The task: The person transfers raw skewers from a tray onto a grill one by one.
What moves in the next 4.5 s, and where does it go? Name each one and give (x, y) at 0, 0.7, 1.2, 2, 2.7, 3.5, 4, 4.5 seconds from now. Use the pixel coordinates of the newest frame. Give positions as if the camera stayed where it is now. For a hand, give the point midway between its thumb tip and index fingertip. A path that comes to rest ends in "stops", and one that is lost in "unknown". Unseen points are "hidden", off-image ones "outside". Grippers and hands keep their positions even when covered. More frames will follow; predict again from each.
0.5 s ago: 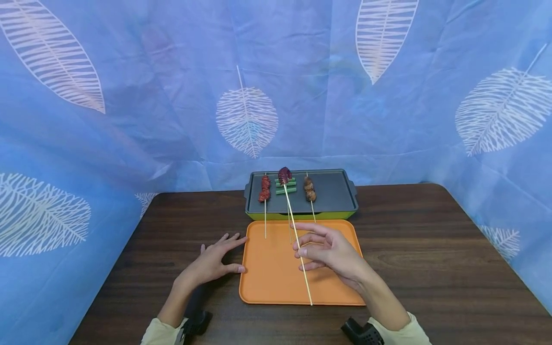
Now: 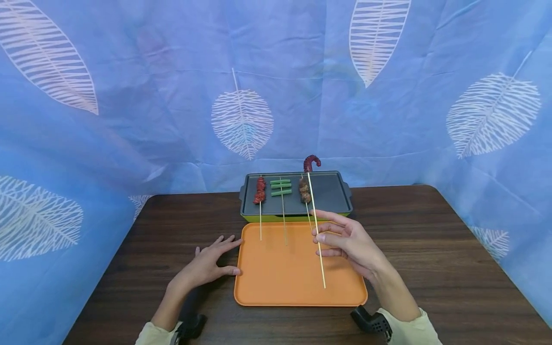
octopus tentacle skewer: (316, 219) (335, 216) (329, 219) stops
right hand: (322, 224) (342, 220) (338, 223) stops

